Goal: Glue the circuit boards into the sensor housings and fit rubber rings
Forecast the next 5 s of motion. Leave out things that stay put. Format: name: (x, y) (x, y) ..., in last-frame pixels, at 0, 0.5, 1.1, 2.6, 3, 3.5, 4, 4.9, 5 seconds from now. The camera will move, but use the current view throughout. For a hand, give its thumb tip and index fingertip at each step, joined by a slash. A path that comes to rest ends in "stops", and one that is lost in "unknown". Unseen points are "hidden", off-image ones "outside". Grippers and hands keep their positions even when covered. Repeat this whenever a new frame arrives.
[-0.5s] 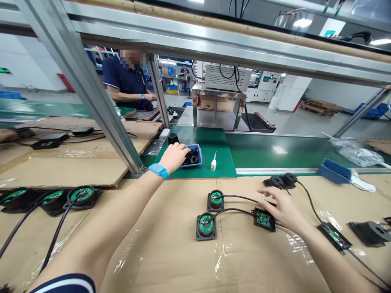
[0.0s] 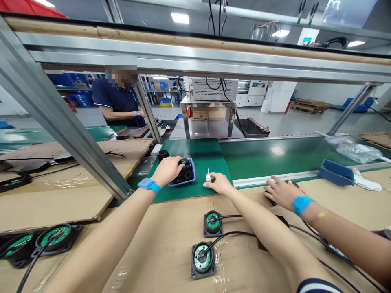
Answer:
black sensor housing with cable and circuit box: (203, 259) (203, 259) (203, 259) (200, 288) outside stops
white glue bottle: (208, 177) (227, 202) (241, 220) (240, 238) (232, 247) (230, 250) stops
black notched rubber ring: hidden (174, 223) (160, 270) (178, 230) stops
gray notched rubber ring: hidden (171, 222) (173, 264) stops
left hand: (189, 168)/(186, 163) (175, 218)/(168, 225) (159, 279)/(166, 268) outside/(209, 255) outside/(209, 260) outside/(208, 261) stops
right hand: (205, 180)/(206, 177) (221, 203)/(220, 201) (235, 221)/(233, 216) (244, 229)/(248, 239) (227, 253)/(238, 260) (219, 262)/(234, 263) (217, 263)/(233, 265) stops

